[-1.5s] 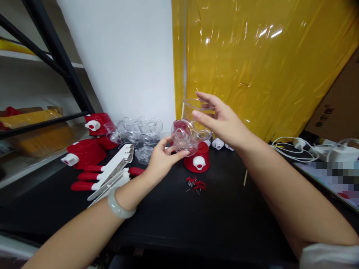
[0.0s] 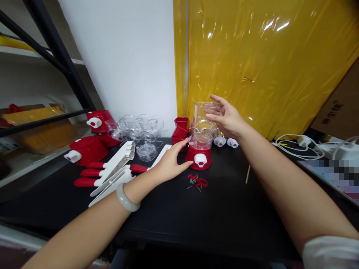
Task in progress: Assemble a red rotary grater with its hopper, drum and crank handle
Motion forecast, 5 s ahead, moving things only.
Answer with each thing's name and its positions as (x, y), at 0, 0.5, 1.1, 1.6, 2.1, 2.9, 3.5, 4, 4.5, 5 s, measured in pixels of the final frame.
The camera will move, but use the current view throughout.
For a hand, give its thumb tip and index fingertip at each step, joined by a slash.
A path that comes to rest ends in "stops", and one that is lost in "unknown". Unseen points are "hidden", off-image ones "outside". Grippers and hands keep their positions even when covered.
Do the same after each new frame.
left hand: (192, 163)/(191, 139) (193, 165)/(192, 140) (196, 165)/(192, 139) (197, 160)/(191, 137) (206, 148)/(195, 134) (201, 148)/(200, 134) (200, 147)/(201, 135) (200, 147)/(201, 135) (200, 149)/(200, 135) (201, 152)/(199, 136)
right hand: (205, 117)/(207, 95) (204, 116)/(205, 96) (200, 118)/(204, 99) (197, 118)/(209, 102) (196, 117)/(211, 103) (205, 114)/(204, 98) (204, 118)/(204, 102) (204, 119)/(206, 106) (202, 120)/(208, 103) (201, 121)/(208, 104)

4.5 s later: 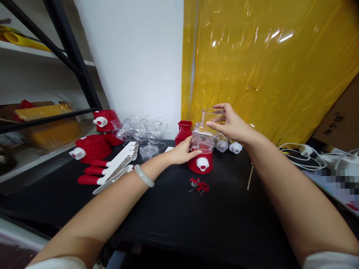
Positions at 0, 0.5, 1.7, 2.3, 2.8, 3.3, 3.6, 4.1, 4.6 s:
clear plastic grater hopper: (206, 132) (207, 133) (205, 132) (204, 133) (205, 131) (221, 126) (233, 113) (183, 125) (175, 133)
left hand: (203, 153)/(203, 139) (204, 156)/(202, 140) (203, 156)/(197, 153) (203, 155)/(194, 157) (203, 155)/(194, 155) (203, 153)/(193, 148) (213, 150)/(206, 140) (186, 131)/(183, 125) (177, 139)/(172, 134)
right hand: (206, 124)/(212, 108) (205, 125)/(213, 109) (197, 116)/(210, 113) (201, 119)/(205, 110) (209, 120)/(197, 107) (237, 112)/(231, 92) (256, 107)/(247, 103) (189, 159)/(198, 130) (204, 154)/(196, 151)

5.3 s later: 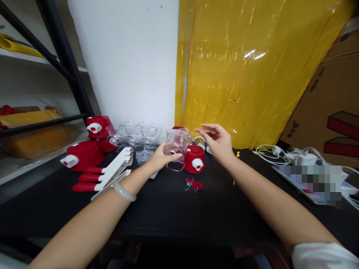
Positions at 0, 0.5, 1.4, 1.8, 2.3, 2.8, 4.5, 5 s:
red grater base with white knob: (195, 160) (195, 160) (195, 160) (193, 160) (240, 143) (249, 144) (235, 149) (235, 149)
black and yellow screwdriver: (238, 155) (238, 155) (238, 155) (238, 155) (238, 155) (238, 155) (238, 155) (242, 170)
left hand: (182, 155)/(176, 142) (185, 159)/(178, 140) (183, 156)/(172, 136) (186, 158)/(172, 135) (187, 159)/(175, 140) (186, 158)/(176, 142) (187, 158)/(178, 144) (188, 161)/(178, 144)
right hand: (200, 134)/(200, 129) (189, 139)/(186, 126) (196, 141)/(196, 134) (187, 160)/(193, 144) (235, 138)/(247, 127) (243, 138)/(255, 130) (258, 154)/(267, 153) (247, 157)/(252, 161)

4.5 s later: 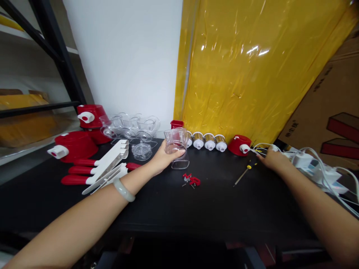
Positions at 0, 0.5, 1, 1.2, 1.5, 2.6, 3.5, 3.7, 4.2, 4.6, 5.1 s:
clear plastic grater hopper: (177, 144) (179, 146) (179, 147) (180, 147) (181, 147) (182, 151) stops
black and yellow screwdriver: (247, 170) (246, 168) (251, 116) (252, 99) (248, 106) hidden hidden (231, 112) (229, 111) stops
left hand: (185, 153)/(176, 139) (186, 157)/(176, 138) (186, 159)/(174, 136) (186, 162)/(174, 136) (186, 163)/(175, 136) (184, 166)/(180, 138) (185, 166)/(182, 139) (185, 164)/(180, 138) (185, 162)/(181, 136) (185, 163)/(180, 136) (185, 166)/(179, 137)
right hand: (255, 152)/(264, 152) (244, 154)/(248, 159) unknown

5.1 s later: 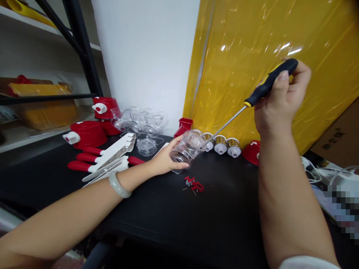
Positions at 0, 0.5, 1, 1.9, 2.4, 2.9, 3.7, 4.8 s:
black and yellow screwdriver: (247, 105) (241, 107) (240, 114) (241, 115) (252, 135) (248, 155) stops
left hand: (188, 167)/(186, 135) (187, 161)/(181, 132) (187, 162)/(185, 133) (187, 161)/(184, 133) (192, 168)/(186, 141) (189, 164)/(187, 143) stops
right hand: (288, 75)/(287, 66) (267, 85)/(270, 74) (253, 88)/(262, 87) (277, 83)/(263, 90) (279, 110)/(275, 119) (280, 142)/(268, 146) (275, 143)/(267, 152) (274, 147)/(268, 149)

